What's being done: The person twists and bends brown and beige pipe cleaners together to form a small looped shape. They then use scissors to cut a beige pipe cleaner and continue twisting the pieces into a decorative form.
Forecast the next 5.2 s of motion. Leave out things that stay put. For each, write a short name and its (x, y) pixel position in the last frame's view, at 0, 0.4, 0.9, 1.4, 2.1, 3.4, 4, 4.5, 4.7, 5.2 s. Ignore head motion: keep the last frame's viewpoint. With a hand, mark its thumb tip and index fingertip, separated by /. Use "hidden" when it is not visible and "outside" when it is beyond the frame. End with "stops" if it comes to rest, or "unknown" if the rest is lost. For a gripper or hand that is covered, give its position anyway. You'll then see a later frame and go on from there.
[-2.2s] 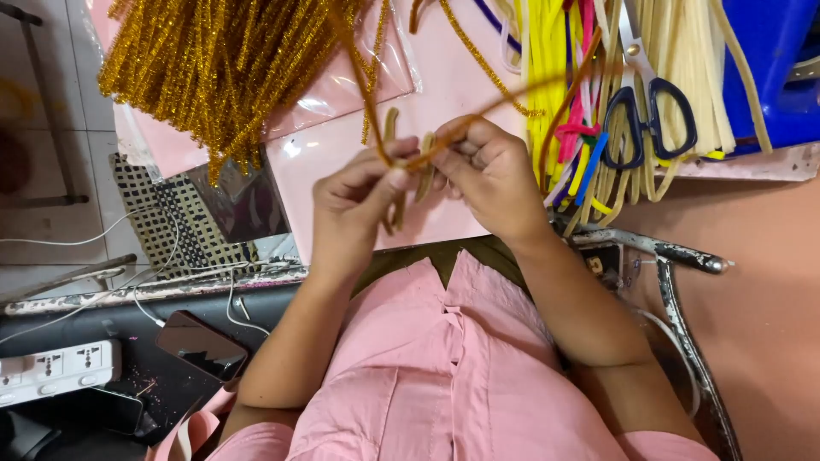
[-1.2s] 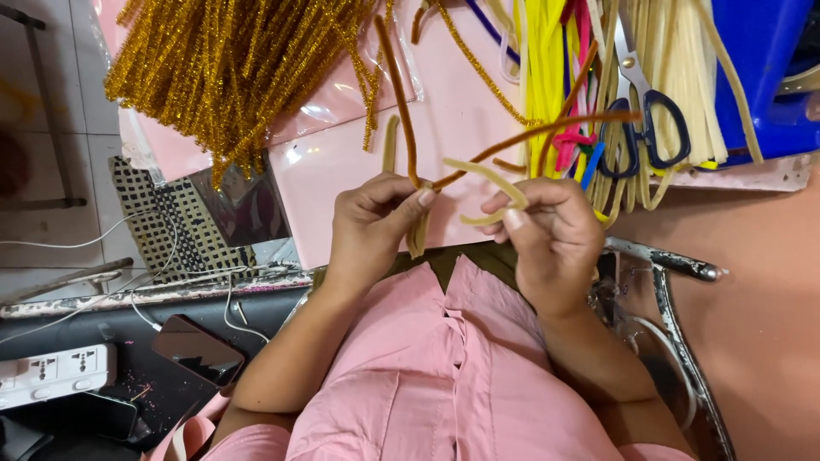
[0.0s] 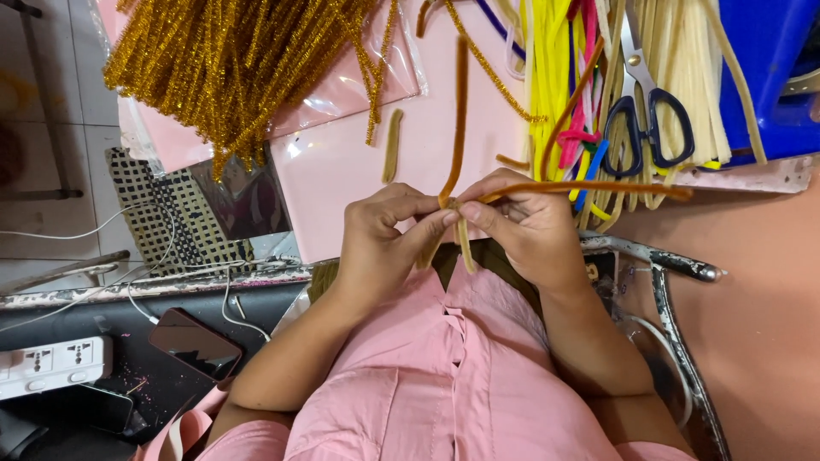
long brown pipe cleaner: (461, 200) (460, 200) (459, 208) (460, 207) (456, 209) (471, 225) (472, 213) (482, 220) (481, 216) (488, 223)
short folded beige pipe cleaner: (464, 238) (451, 240) (454, 253) (452, 253) (470, 264) (440, 273) (441, 273) (447, 279) (449, 280) (453, 287)
left hand: (456, 213)/(451, 203) (454, 213)/(451, 207) (458, 223)/(458, 226) (448, 218)/(438, 248) (461, 232)/(459, 253) (460, 244)/(468, 254) (457, 242)/(465, 262) (464, 247)/(460, 272) (457, 244)/(467, 250) (470, 259)/(479, 258)
right hand: (460, 204)/(458, 194) (455, 201)/(454, 196) (448, 216)/(451, 211) (448, 220)/(456, 208) (458, 205)/(461, 202) (476, 167)/(469, 207) (457, 202)/(460, 207) (464, 249)/(461, 236) (458, 238)/(462, 231) (464, 249)/(468, 240)

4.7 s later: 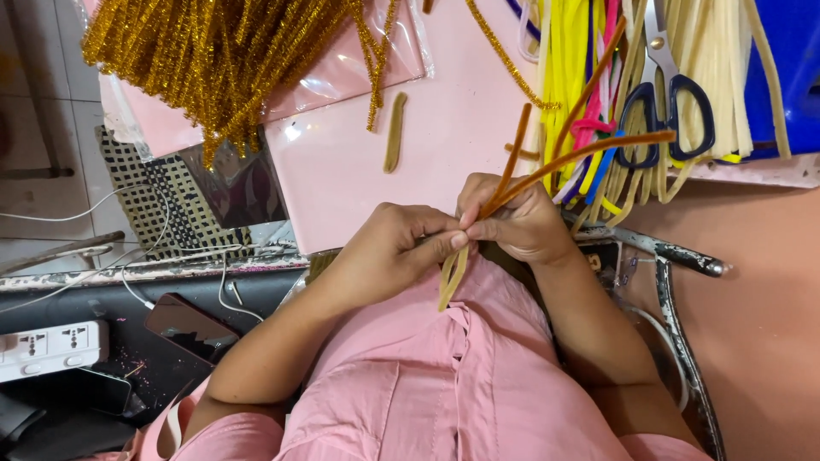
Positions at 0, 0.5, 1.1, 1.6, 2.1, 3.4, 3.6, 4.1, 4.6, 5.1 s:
long brown pipe cleaner: (489, 209) (497, 216) (496, 225) (501, 238) (520, 245) (497, 267) (497, 274) (494, 283) (490, 288) (484, 286)
short folded beige pipe cleaner: (454, 274) (458, 282) (455, 290) (468, 299) (476, 312) (452, 321) (450, 326) (450, 335) (448, 337) (442, 334)
left hand: (463, 238)/(473, 244) (477, 254)/(486, 252) (473, 258)/(486, 261) (484, 262)/(498, 259) (495, 280)/(505, 277) (482, 286)/(486, 297) (483, 294)/(483, 308) (487, 302)/(490, 312) (482, 304)/(489, 310) (471, 297)/(479, 301)
right hand: (465, 231)/(468, 223) (471, 243)/(475, 233) (471, 250)/(475, 235) (498, 255)/(492, 243) (506, 269)/(504, 257) (497, 273)/(499, 266) (493, 278)/(492, 274) (495, 290)/(490, 284) (487, 290)/(482, 286) (485, 289)/(472, 282)

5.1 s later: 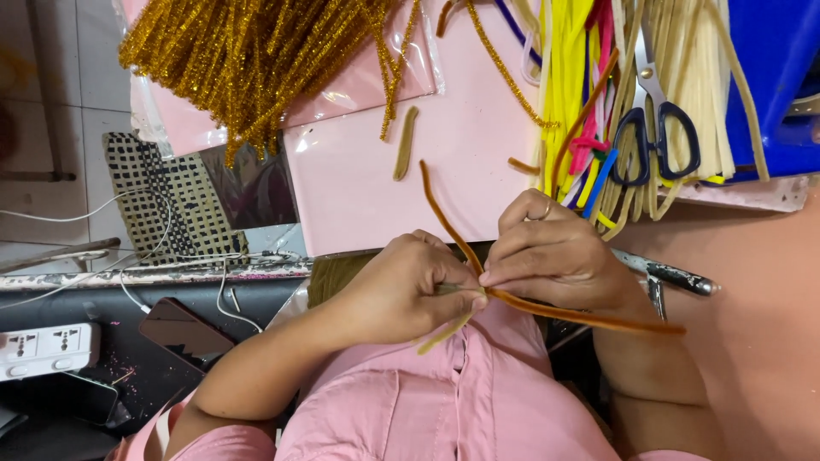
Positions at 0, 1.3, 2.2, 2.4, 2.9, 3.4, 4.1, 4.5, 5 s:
long brown pipe cleaner: (488, 287) (467, 223) (463, 216) (462, 213) (457, 213) (460, 215) stops
short folded beige pipe cleaner: (447, 332) (481, 261) (471, 244) (467, 239) (460, 234) (462, 237) (461, 248) stops
left hand: (474, 298)/(482, 303) (469, 233)/(468, 233) (451, 233)/(459, 223) (443, 227)/(450, 219) (449, 224)/(450, 216) (448, 231)/(450, 224) (437, 241)/(444, 235) (442, 231)/(444, 224) (444, 233)/(446, 226)
right hand: (489, 287)/(478, 281) (475, 222)/(474, 221) (462, 241)/(462, 227) (456, 239)/(455, 224) (455, 237)/(452, 226) (456, 237)/(453, 220) (448, 245)/(449, 239) (446, 244)/(443, 229) (440, 245)/(443, 241)

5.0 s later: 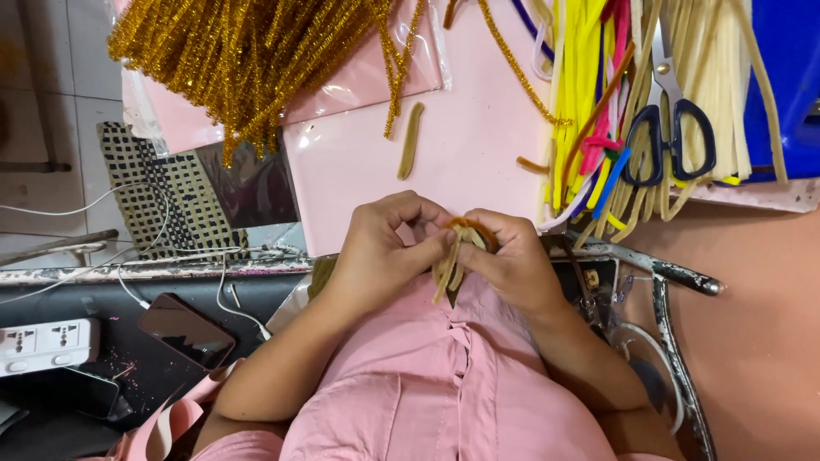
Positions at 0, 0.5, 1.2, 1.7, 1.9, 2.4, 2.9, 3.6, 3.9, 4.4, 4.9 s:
long brown pipe cleaner: (466, 223) (467, 229) (459, 228) (459, 222) stops
left hand: (448, 237)/(451, 229) (453, 243)/(450, 243) (447, 242)/(445, 244) (447, 240)/(448, 239) (455, 228)/(458, 222) (449, 224)/(452, 223) (446, 231)/(456, 215) (442, 244)/(452, 228) (453, 239)/(456, 220) (444, 243)/(455, 211) (451, 236)/(459, 230)
right hand: (444, 247)/(447, 244) (450, 252)/(448, 247) (449, 249)/(445, 243) (459, 235)/(453, 234) (451, 245)/(446, 241) (459, 239)/(453, 250) (456, 246)/(460, 246) (460, 246)/(458, 254) (453, 248)/(452, 244) (444, 241)/(440, 249) (451, 236)/(448, 257)

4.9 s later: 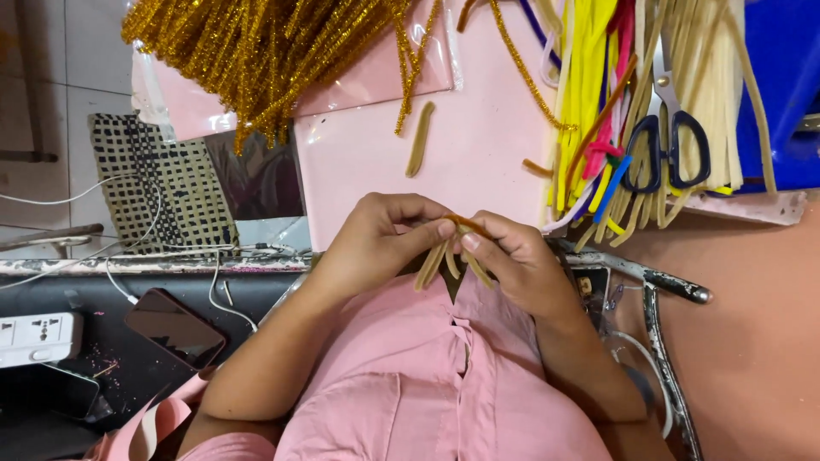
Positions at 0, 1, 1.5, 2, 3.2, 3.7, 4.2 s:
long brown pipe cleaner: (461, 220) (456, 196) (455, 188) (453, 180) (461, 184) (465, 186) (478, 183)
short folded beige pipe cleaner: (469, 256) (465, 228) (462, 221) (455, 213) (454, 209) (457, 206) (479, 206)
left hand: (460, 234)/(467, 229) (453, 197)/(455, 193) (450, 187)/(454, 178) (444, 180)/(449, 174) (449, 181)/(457, 172) (451, 179)/(467, 165) (472, 219)/(483, 253)
right hand: (460, 234)/(456, 255) (490, 222)/(467, 207) (481, 216)/(465, 233) (464, 214)/(451, 240) (433, 235)/(431, 252) (445, 239)/(435, 254) (468, 241)/(462, 268)

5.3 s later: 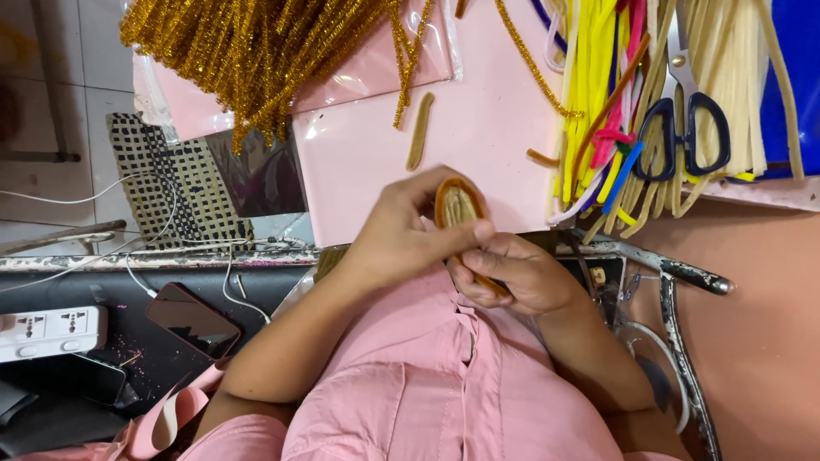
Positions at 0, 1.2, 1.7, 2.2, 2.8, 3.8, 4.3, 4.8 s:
long brown pipe cleaner: (456, 186) (443, 221) (424, 199) (424, 199) (431, 197) (422, 195) (425, 187) (427, 186)
short folded beige pipe cleaner: (459, 210) (447, 231) (444, 215) (444, 218) (448, 221) (443, 215) (440, 205) (437, 201)
left hand: (490, 229)/(483, 203) (489, 231)/(463, 255) (478, 207)/(470, 239) (481, 205)/(467, 245) (493, 215)/(475, 249) (477, 200)/(465, 235) (473, 188)/(463, 222) (478, 192)/(459, 231)
right hand: (467, 253)/(464, 280) (477, 258)/(477, 272) (482, 220)/(466, 225) (483, 230)/(466, 236) (496, 216)/(484, 211) (481, 242)/(474, 222) (458, 235)/(468, 211) (464, 222)/(467, 223)

